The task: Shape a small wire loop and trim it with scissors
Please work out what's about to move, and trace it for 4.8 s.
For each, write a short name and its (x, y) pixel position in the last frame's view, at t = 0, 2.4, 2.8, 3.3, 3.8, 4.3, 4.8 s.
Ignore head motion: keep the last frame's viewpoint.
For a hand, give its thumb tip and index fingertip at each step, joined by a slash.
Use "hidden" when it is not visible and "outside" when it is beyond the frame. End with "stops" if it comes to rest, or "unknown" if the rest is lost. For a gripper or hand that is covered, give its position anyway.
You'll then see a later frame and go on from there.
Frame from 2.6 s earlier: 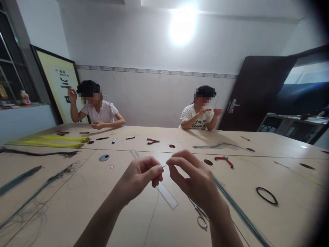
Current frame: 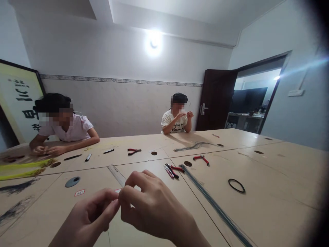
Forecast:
thin wire with small loop: (118, 196) (120, 210) (120, 212) (122, 210) (121, 223) (122, 213) (130, 201)
flat ruler: (122, 180) hidden (141, 160) (140, 184) (147, 195) stops
left hand: (124, 199)/(117, 214) (121, 194)/(122, 197) (121, 194)/(123, 197) (124, 195)/(126, 194) (124, 195)/(125, 192) (125, 188)/(125, 187) (130, 180)/(129, 188)
right hand: (125, 195)/(126, 206) (183, 201)/(180, 193) (148, 186)/(150, 181) (152, 210)/(151, 203) outside (186, 231)/(187, 224) (185, 228)/(187, 225)

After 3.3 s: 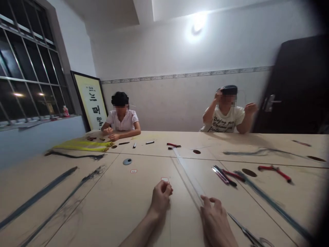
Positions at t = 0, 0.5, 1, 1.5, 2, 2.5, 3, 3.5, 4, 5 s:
thin wire with small loop: (170, 196) (170, 206) (174, 198) (207, 188) (202, 198) (203, 192) (199, 198) (202, 178) (199, 196) (193, 194)
metal scissors: (249, 235) (249, 235) (260, 243) (255, 243) (242, 178) (266, 176) (248, 173) (244, 183) (231, 180) (220, 196)
flat ruler: (188, 177) (203, 189) stops
left hand: (172, 183)/(172, 182) (173, 182)/(172, 180) (176, 176)/(175, 176) (203, 167)/(203, 175) (198, 176)/(199, 187) (196, 175)/(201, 188) (199, 173)/(202, 188) (198, 177)/(203, 186) (201, 168)/(201, 170) (194, 171)/(192, 179)
right hand: (200, 207)/(199, 200) outside outside/(258, 242) (252, 245)/(254, 243) (226, 188)/(228, 186) (215, 181)/(222, 180) (207, 174)/(212, 175) (206, 174)/(210, 171) (207, 168)/(209, 169) (203, 169)/(208, 185)

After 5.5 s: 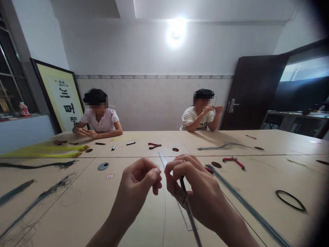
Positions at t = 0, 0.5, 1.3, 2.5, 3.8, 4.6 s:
thin wire with small loop: (164, 198) (162, 198) (161, 200) (161, 205) stops
metal scissors: (186, 202) (191, 199) (178, 187) (179, 193) (183, 198) (182, 200)
left hand: (159, 170)/(157, 178) (156, 168)/(153, 176) (153, 164)/(151, 172) (160, 172)/(158, 177) (163, 176)/(161, 181) (161, 177)/(160, 182)
right hand: (173, 173)/(176, 185) (184, 233)/(186, 215) (164, 205)/(186, 207) (164, 214)/(189, 217) (162, 228)/(203, 227) (165, 227)/(200, 225)

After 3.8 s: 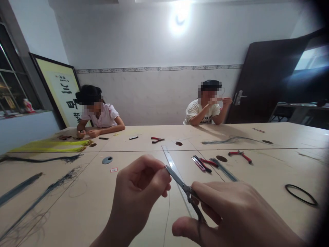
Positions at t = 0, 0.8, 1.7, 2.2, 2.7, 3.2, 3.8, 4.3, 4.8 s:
right hand: (167, 223)/(212, 224) (170, 222)/(208, 222) (169, 226)/(202, 223) (167, 231)/(196, 218) (170, 230)/(204, 223) (172, 231)/(202, 222) (173, 229)/(207, 227) (168, 219)/(187, 209) (170, 233)/(200, 224)

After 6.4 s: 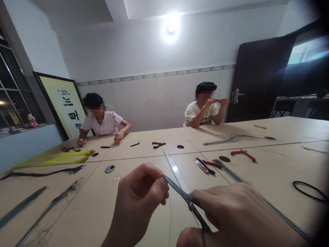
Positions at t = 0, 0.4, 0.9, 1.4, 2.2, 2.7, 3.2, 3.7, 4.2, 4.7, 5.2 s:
thin wire with small loop: (171, 207) (171, 207) (172, 206) (173, 207) (170, 206) (165, 208) (162, 207) (162, 209) stops
metal scissors: (189, 200) (189, 199) (187, 202) (187, 198) (191, 148) (198, 181) (190, 173) (210, 185) (189, 193) stops
left hand: (164, 181)/(164, 186) (165, 180)/(164, 185) (163, 179)/(165, 186) (161, 179)/(164, 186) (162, 179)/(162, 186) (158, 177)/(157, 181) (160, 178)/(157, 183) (158, 179)/(155, 183) (159, 179)/(157, 183) (159, 178)/(159, 182) (160, 178)/(161, 184)
right hand: (179, 227)/(198, 222) (176, 235)/(201, 228) (183, 232)/(198, 225) (178, 235)/(192, 220) (198, 137)/(174, 152) (183, 200)/(180, 189) (188, 187)/(190, 170) (182, 199)/(176, 173) (194, 206)/(179, 176) (194, 209)/(178, 181) (186, 210)/(173, 178)

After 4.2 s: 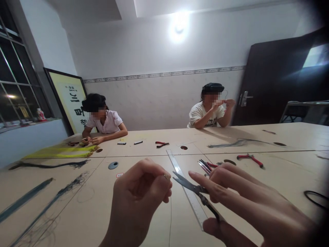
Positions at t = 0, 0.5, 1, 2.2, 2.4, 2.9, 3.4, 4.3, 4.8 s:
left hand: (167, 177)/(168, 181) (168, 176)/(169, 180) (169, 176)/(172, 182) (170, 179)/(174, 185) (170, 177)/(174, 185) (170, 177)/(175, 184) (170, 178)/(173, 184) (170, 178)/(174, 184) (170, 178)/(176, 184)
right hand: (204, 207)/(189, 175) (203, 209)/(188, 180) (194, 210)/(182, 177) (208, 206)/(190, 176) (210, 209)/(190, 177) (201, 207)/(187, 178) (208, 209)/(190, 179) (211, 210)/(192, 186) (209, 210)/(190, 179)

